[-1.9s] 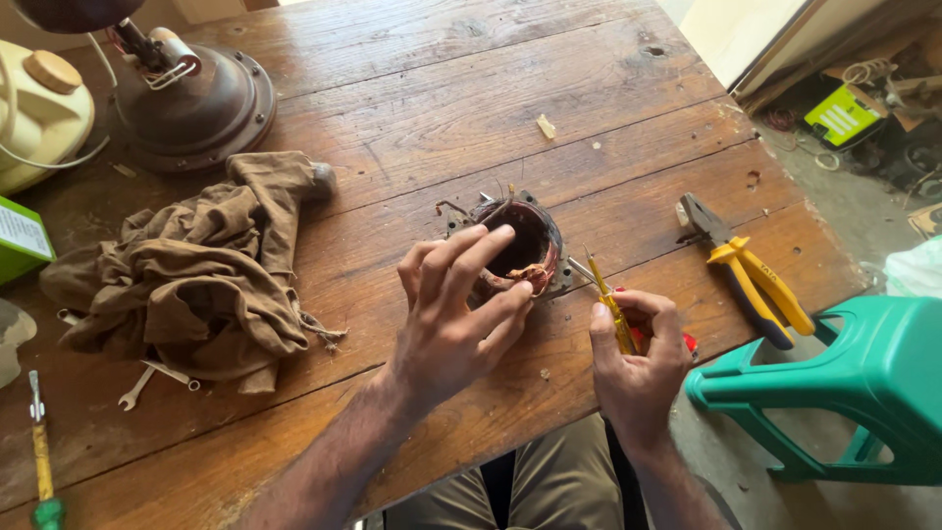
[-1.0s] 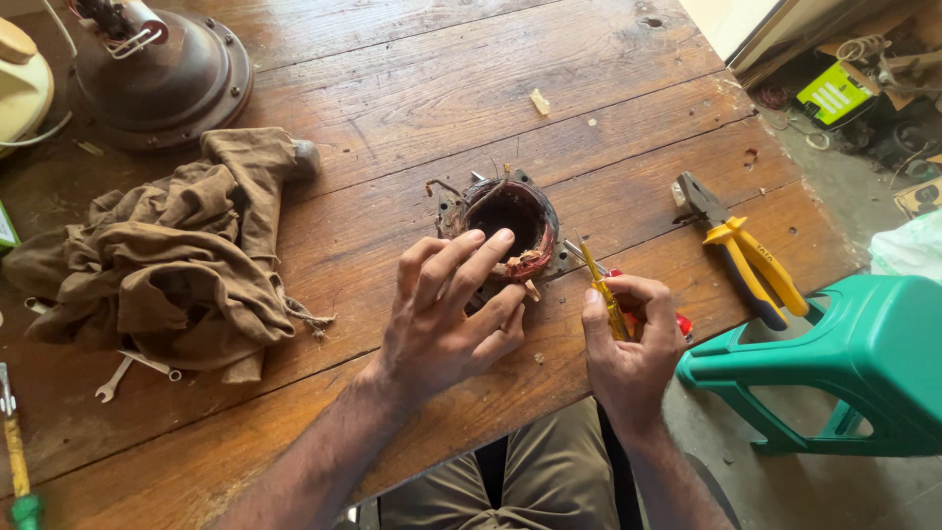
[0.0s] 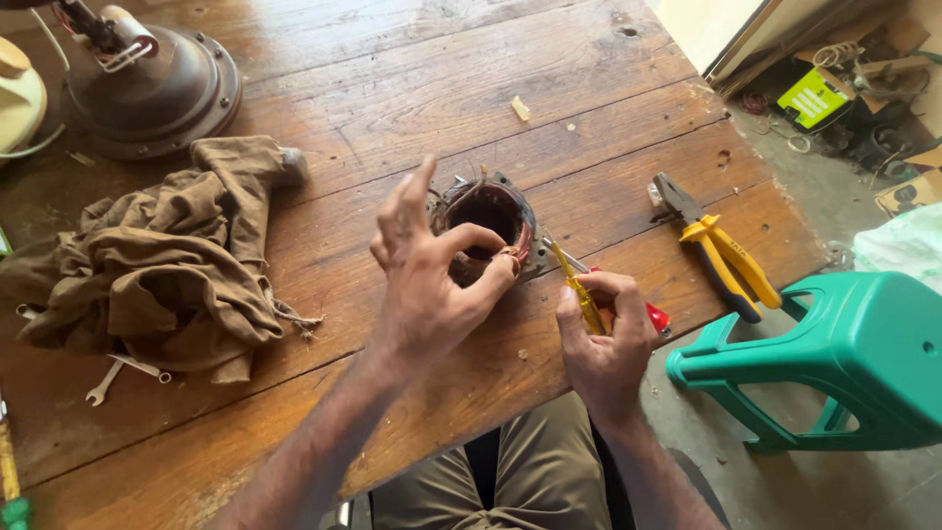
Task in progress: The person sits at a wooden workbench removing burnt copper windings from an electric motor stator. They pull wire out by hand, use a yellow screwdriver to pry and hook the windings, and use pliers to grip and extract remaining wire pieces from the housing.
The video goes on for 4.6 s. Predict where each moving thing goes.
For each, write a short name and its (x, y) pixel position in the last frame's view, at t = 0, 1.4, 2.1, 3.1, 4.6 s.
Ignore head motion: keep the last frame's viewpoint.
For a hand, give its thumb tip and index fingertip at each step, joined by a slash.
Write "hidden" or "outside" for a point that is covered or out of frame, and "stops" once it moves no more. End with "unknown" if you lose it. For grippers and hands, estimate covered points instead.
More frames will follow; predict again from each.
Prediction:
motor stator with copper windings: (487, 231) (491, 229) (486, 232) (485, 233) (507, 246)
small yellow screwdriver: (578, 290) (636, 263) stops
yellow-handled pliers: (706, 237) (698, 240) (739, 216) (575, 251) (578, 356)
left hand: (509, 270)/(492, 261) (495, 234)/(485, 237) (492, 268)/(484, 251) (502, 287)/(460, 195) (532, 299)/(486, 206)
right hand: (569, 290)/(585, 280) (671, 247)/(686, 227) (743, 243)/(758, 248) (626, 297)/(646, 291) (581, 374)/(601, 404)

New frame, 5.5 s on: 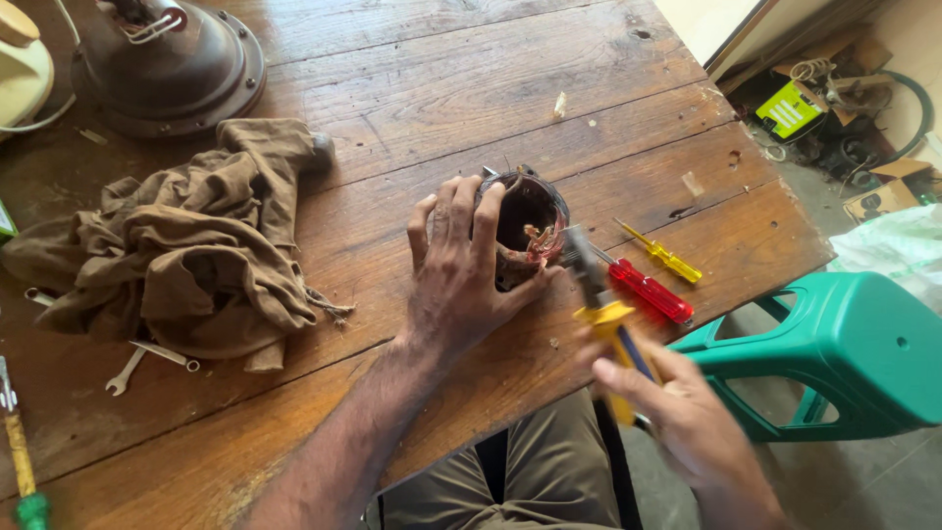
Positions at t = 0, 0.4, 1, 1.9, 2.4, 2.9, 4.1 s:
yellow-handled pliers: (609, 321) (681, 322) (579, 364) (598, 337) (668, 320) (599, 351) (773, 381)
left hand: (557, 279)/(498, 185) (541, 271)/(523, 230) (492, 247)/(497, 231) (507, 239)/(502, 189) (512, 238)/(503, 189) (512, 239)/(517, 195) (537, 285)/(529, 246)
right hand: (611, 363)/(585, 343) (658, 362)/(648, 345) (621, 410)/(577, 405) (598, 379)/(611, 366) (677, 370)/(690, 340) (601, 401)/(618, 388) (748, 415)/(743, 392)

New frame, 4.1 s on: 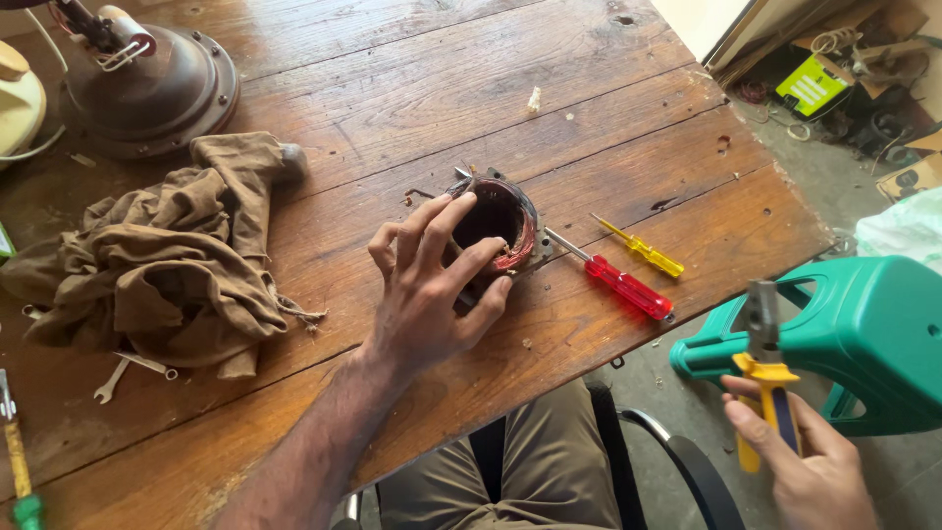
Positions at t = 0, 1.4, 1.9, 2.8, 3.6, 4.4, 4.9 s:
yellow-handled pliers: (767, 375) (594, 269) (571, 260) (546, 287) (673, 259) (598, 287) (597, 251)
left hand: (506, 285)/(496, 246) (499, 279)/(472, 234) (518, 286)/(467, 192) (522, 308)/(467, 190) (526, 304)/(470, 192) (527, 305)/(472, 193) (526, 293)/(474, 192)
right hand: (739, 411)/(737, 386) (603, 325)/(618, 291) (586, 302)/(636, 319) (578, 302)/(566, 332) (670, 306)/(693, 268) (600, 340)/(612, 300) (641, 284)/(674, 289)

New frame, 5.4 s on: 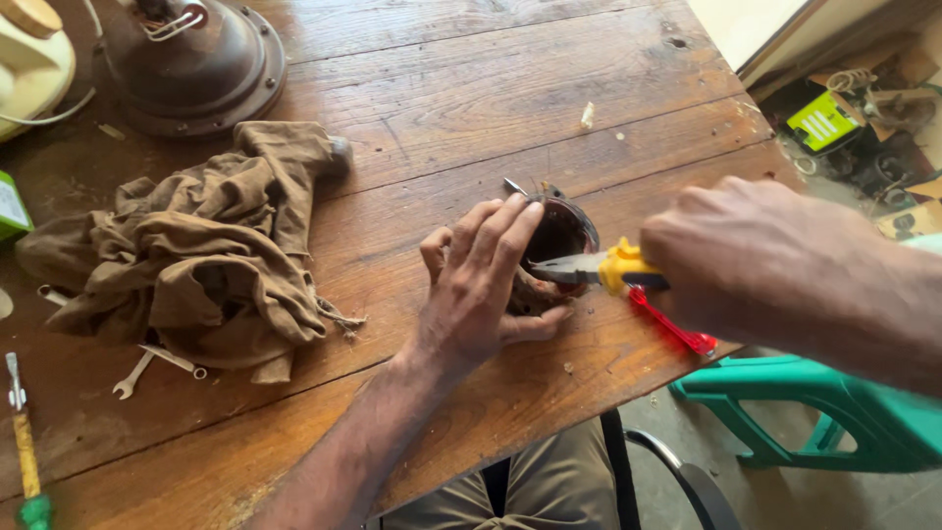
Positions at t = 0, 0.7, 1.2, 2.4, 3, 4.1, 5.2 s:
small yellow screwdriver: (719, 288) (719, 288) (719, 288) (719, 288) (719, 288) (690, 278) (648, 339)
yellow-handled pliers: (621, 266) (639, 292) (633, 345) (646, 381) (665, 368) (763, 278) (763, 278)
left hand: (569, 323)/(531, 210) (565, 311)/(527, 202) (563, 310)/(523, 201) (554, 319)/(530, 204) (553, 305)/(527, 204) (551, 312)/(526, 209) (569, 303)/(530, 205)
right hand: (671, 276)/(714, 297) (641, 330)/(662, 343) (612, 353)/(610, 377) (626, 404)/(641, 382) (639, 399)/(638, 382) (686, 284)/(700, 270) (619, 315)/(618, 290)

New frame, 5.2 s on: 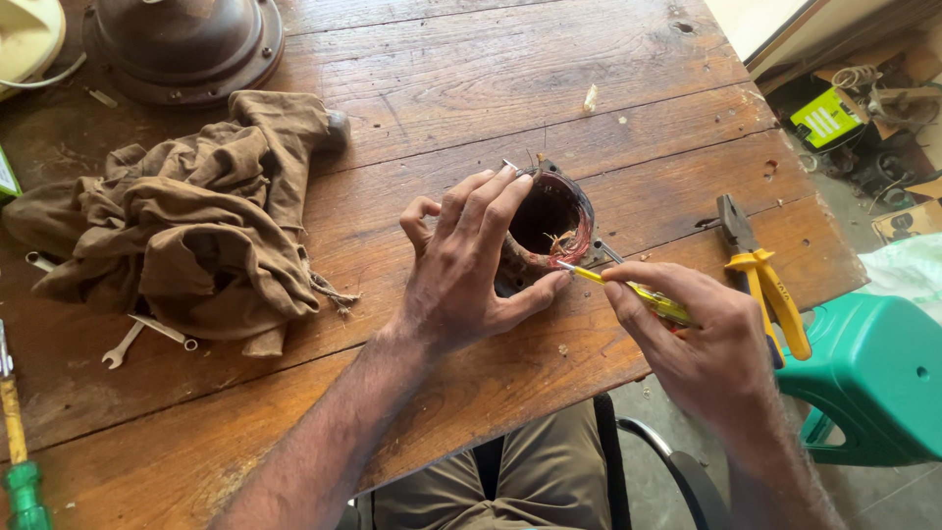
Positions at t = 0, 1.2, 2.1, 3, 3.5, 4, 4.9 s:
motor stator with copper windings: (546, 224) (533, 233) (529, 240) (528, 238) stops
small yellow screwdriver: (636, 291) (694, 270) (695, 267) (676, 261) (677, 269) (700, 270) (658, 269)
left hand: (563, 283)/(525, 182) (577, 156)/(541, 139) (561, 154)/(526, 141) stops
right hand: (612, 294)/(611, 270) (678, 264)/(725, 250) (669, 246)/(707, 262) (663, 244)/(705, 256) (658, 251)/(691, 256) (664, 248)/(700, 258) (643, 246)/(682, 259)

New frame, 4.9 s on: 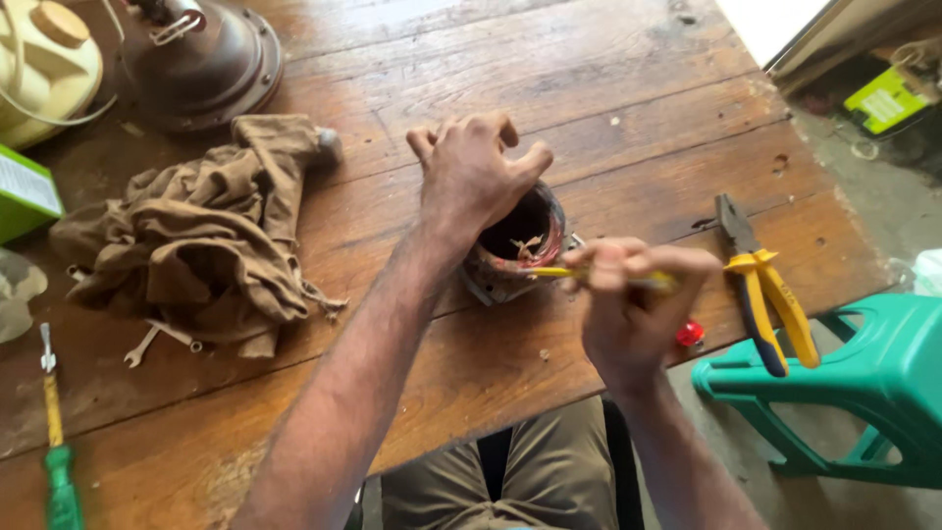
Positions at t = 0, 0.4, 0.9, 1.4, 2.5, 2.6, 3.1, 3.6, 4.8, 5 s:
motor stator with copper windings: (515, 241) (517, 243) (513, 237) (495, 225) (504, 248) (507, 251) stops
small yellow screwdriver: (606, 275) (651, 301) (673, 310) (690, 321) (621, 296) (620, 299) (613, 306) (627, 309) (620, 319) (610, 294)
left hand: (544, 153)/(513, 146) (543, 154)/(515, 148) (577, 194)/(538, 148) (512, 154)/(470, 132) (518, 152)/(480, 143) (523, 150)/(489, 150) (515, 166)/(494, 170) (513, 172)/(497, 172) (509, 183)/(500, 193) (509, 181)/(499, 191)
right hand: (620, 250)/(661, 262) (656, 277)/(697, 291) (667, 302)/(722, 289) (678, 312)/(739, 303) (606, 292)/(647, 296) (607, 295)/(649, 301) (604, 302)/(644, 311) (600, 303)/(639, 306) (606, 304)/(641, 322) (608, 298)/(649, 309)

